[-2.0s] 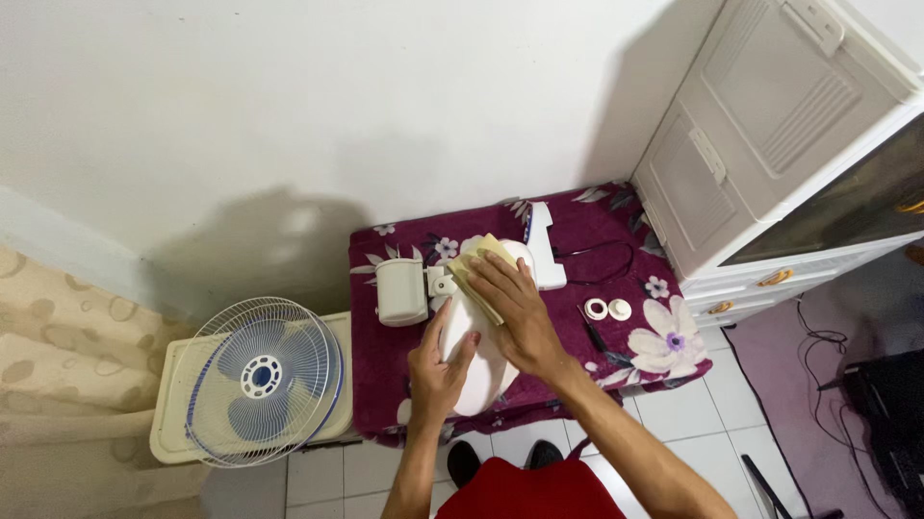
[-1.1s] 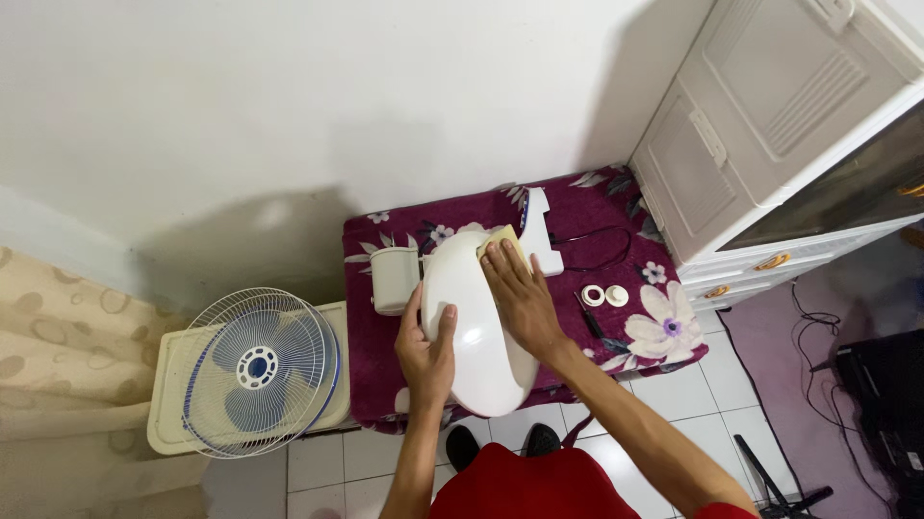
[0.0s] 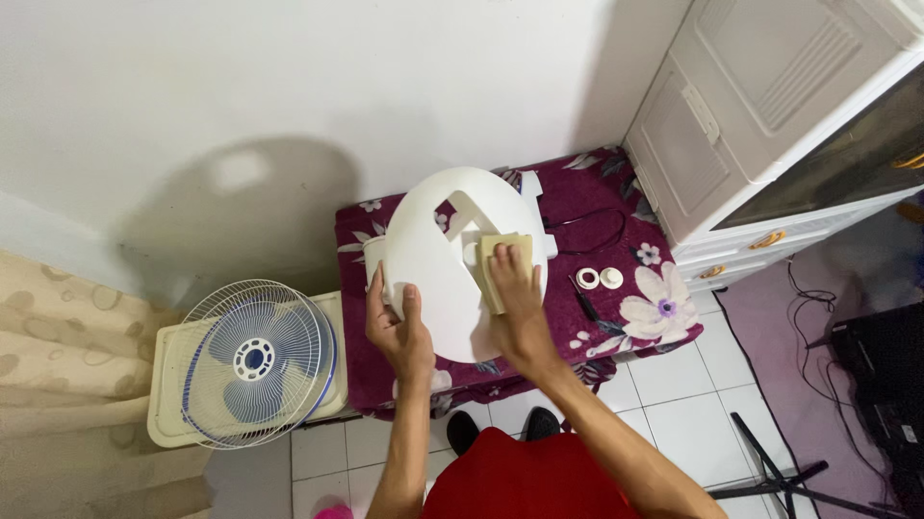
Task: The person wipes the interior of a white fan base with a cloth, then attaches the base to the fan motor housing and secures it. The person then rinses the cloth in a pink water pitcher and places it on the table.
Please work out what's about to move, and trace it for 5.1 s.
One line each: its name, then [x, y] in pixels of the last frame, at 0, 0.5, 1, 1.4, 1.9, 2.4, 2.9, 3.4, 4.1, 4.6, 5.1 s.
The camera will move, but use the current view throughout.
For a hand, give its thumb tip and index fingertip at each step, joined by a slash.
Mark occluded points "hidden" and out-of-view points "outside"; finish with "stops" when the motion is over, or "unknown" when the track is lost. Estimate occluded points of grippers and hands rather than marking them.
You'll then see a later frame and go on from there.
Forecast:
round white fan base: [463, 265] [461, 275] [455, 269] [477, 274] [469, 269] [458, 287] [466, 292] [474, 297] [486, 302] [487, 295] [479, 284]
folded yellow cloth: [505, 267] [538, 293] [479, 333] [499, 265] [502, 292] [563, 290] [508, 223] [503, 269] [511, 243] [463, 252] [486, 267]
left hand: [411, 287]/[384, 265] [429, 285]/[407, 264] [407, 278]/[391, 261] [430, 276]/[416, 258] [427, 269]/[411, 257] [403, 301]/[374, 280] [395, 301]/[387, 274] [402, 303]/[397, 276] [419, 297]/[412, 266] [423, 288]/[416, 254] [418, 298]/[403, 270]
right hand: [496, 305]/[492, 261] [549, 312]/[546, 273] [496, 364]/[471, 335] [493, 308]/[504, 261] [498, 319]/[493, 299] [539, 283]/[531, 269] [519, 235]/[498, 219] [506, 293]/[499, 265] [525, 260]/[516, 231] [470, 299]/[447, 270] [473, 299]/[472, 258]

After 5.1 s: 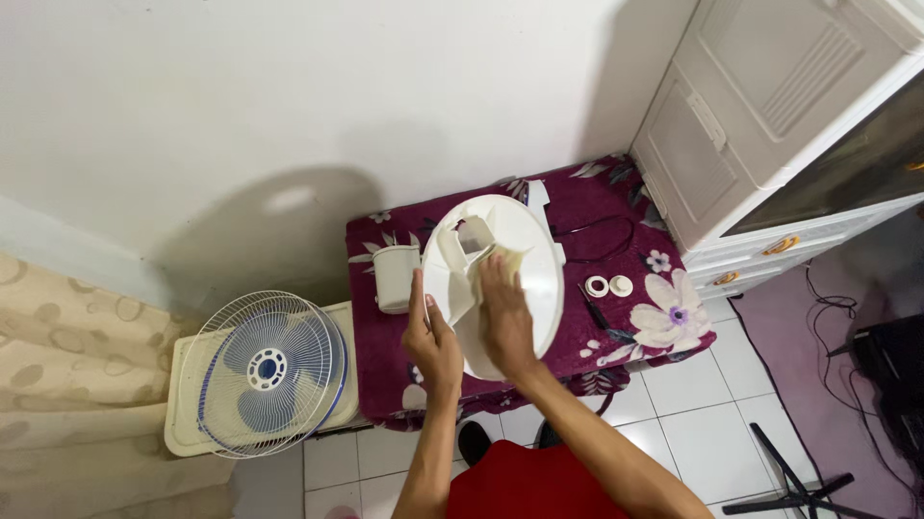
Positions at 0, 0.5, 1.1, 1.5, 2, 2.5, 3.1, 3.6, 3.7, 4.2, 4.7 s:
round white fan base: [492, 287] [480, 289] [470, 277] [472, 254] [491, 261] [475, 258] [517, 289] [508, 297] [522, 298] [522, 302] [529, 313]
folded yellow cloth: [500, 270] [555, 264] [523, 286] [520, 287] [471, 319] [480, 316] [528, 244] [505, 303] [504, 253] [477, 281] [485, 295]
left hand: [431, 300]/[417, 272] [414, 301]/[403, 274] [393, 301]/[379, 277] [401, 289]/[379, 267] [417, 293]/[402, 269] [400, 289]/[381, 267] [440, 289]/[432, 265] [437, 283]/[431, 258] [450, 289]/[450, 271] [446, 286]/[444, 254] [466, 279]/[470, 235]
right hand: [486, 301]/[486, 261] [554, 291]/[556, 256] [536, 319]/[528, 279] [523, 320]/[509, 290] [485, 353]/[468, 315] [500, 353]/[473, 326] [527, 284]/[525, 242] [521, 322]/[511, 286] [514, 303]/[505, 262] [558, 274]/[586, 233] [579, 259]/[573, 243]

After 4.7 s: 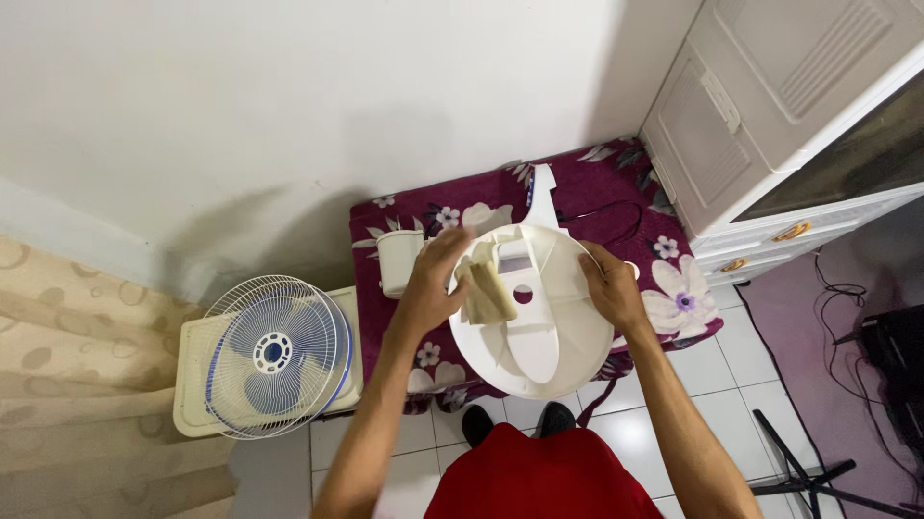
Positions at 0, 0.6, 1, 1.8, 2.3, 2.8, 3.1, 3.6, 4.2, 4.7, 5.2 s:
round white fan base: [531, 310] [512, 301] [506, 283] [497, 295] [498, 283] [505, 275] [501, 275] [510, 274] [519, 248] [502, 287] [497, 298]
folded yellow cloth: [487, 291] [432, 221] [440, 260] [463, 229] [483, 279] [480, 297] [504, 300] [464, 312] [475, 313] [427, 266] [464, 239]
left hand: [468, 275]/[472, 231] [431, 238]/[420, 226] [459, 279]/[471, 250] [484, 256]/[473, 218] [484, 294]/[490, 256] [468, 313]/[469, 284] [513, 333]/[536, 308] [460, 330]/[457, 297] [487, 339]/[482, 317] [430, 255]/[430, 262] [480, 253]/[464, 220]
right hand: [581, 256]/[575, 240] [577, 257]/[573, 230] [577, 248]/[576, 223] [570, 259]/[570, 235] [574, 252]/[578, 228] [579, 252]/[583, 229] [576, 250]/[579, 227] [585, 251]/[591, 227] [595, 235]/[596, 213] [572, 263]/[566, 279] [548, 290]/[548, 295]

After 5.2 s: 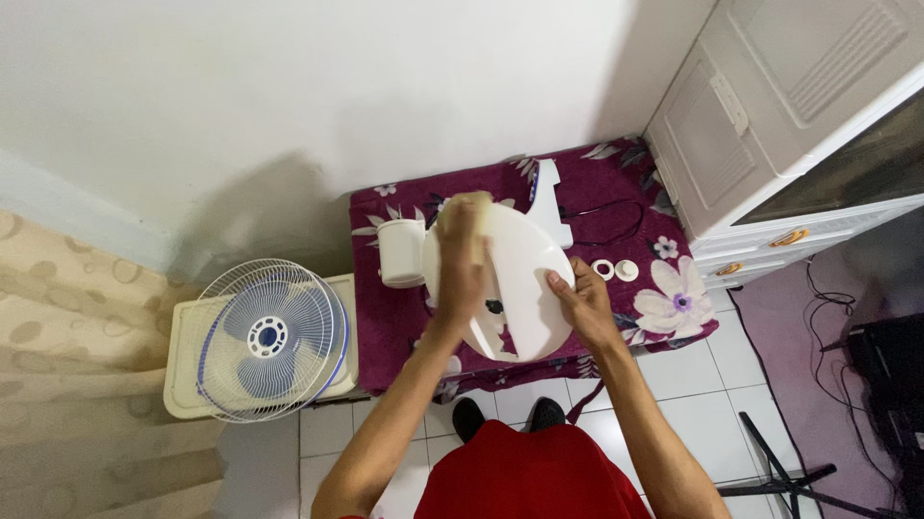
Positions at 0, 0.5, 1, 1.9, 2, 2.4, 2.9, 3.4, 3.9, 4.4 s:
round white fan base: [500, 283] [508, 280] [517, 292] [530, 269] [525, 276] [517, 281] [524, 269] [510, 297] [507, 273] [524, 277]
folded yellow cloth: [468, 221] [533, 265] [449, 196] [425, 254] [428, 226] [467, 284] [464, 300] [459, 249] [528, 274] [471, 265]
left hand: [484, 236]/[468, 202] [533, 291]/[551, 263] [469, 211]/[458, 173] [425, 268]/[421, 246] [442, 235]/[428, 204] [491, 302]/[476, 272] [443, 314]/[456, 317] [487, 266]/[471, 235] [550, 302]/[540, 264] [463, 277]/[458, 247]
right hand: [551, 275]/[551, 280] [573, 260]/[559, 267] [576, 267]/[561, 275] [611, 247]/[589, 244] [603, 252]/[580, 250] [597, 252]/[576, 258] [607, 252]/[585, 251] [580, 260]/[568, 272] [590, 249]/[570, 257] [604, 250]/[584, 258]

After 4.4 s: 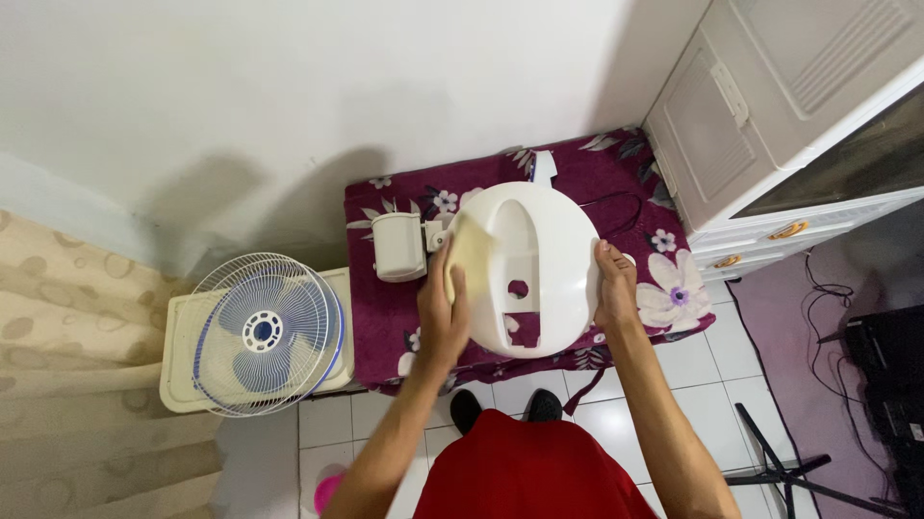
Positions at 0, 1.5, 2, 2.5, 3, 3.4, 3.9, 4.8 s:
round white fan base: [521, 270] [495, 262] [505, 252] [514, 264] [525, 249] [495, 274] [489, 283] [481, 258]
folded yellow cloth: [468, 257] [509, 217] [522, 297] [428, 215] [478, 312] [551, 284] [548, 285] [474, 251]
left hand: [459, 269]/[454, 239] [525, 245]/[511, 204] [530, 338]/[535, 304] [442, 240]/[427, 207] [480, 318]/[472, 285] [558, 317]/[548, 270] [433, 284]/[417, 266] [444, 262]/[406, 238]
right hand: [602, 242]/[582, 250] [575, 239]/[558, 248] [586, 233]/[567, 242] [595, 236]/[572, 241] [605, 230]/[586, 240] [575, 246]/[556, 258] [569, 230]/[547, 241] [495, 276]/[489, 254]

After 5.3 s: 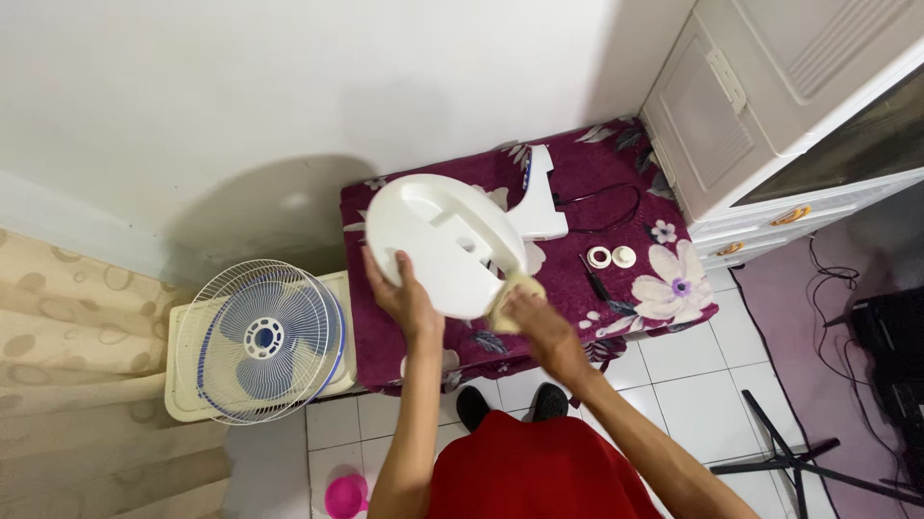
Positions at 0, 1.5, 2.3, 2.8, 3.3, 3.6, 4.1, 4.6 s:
round white fan base: [446, 247] [492, 265] [496, 271] [498, 296] [451, 330] stops
folded yellow cloth: [513, 303] [491, 309] [575, 279] stops
left hand: [401, 256]/[367, 248] [447, 267]/[428, 249] [445, 269]/[429, 258] [462, 294]/[431, 281] [447, 340]/[395, 321] [445, 333]/[395, 313] [442, 333]/[392, 313] [423, 269]/[368, 255]
right hand: [524, 320]/[510, 298] [509, 336]/[486, 310] [582, 276]/[585, 260] [534, 307]/[566, 280] [473, 338]/[503, 305] [480, 333]/[509, 304] [490, 249]/[495, 219] [495, 244]/[492, 204]

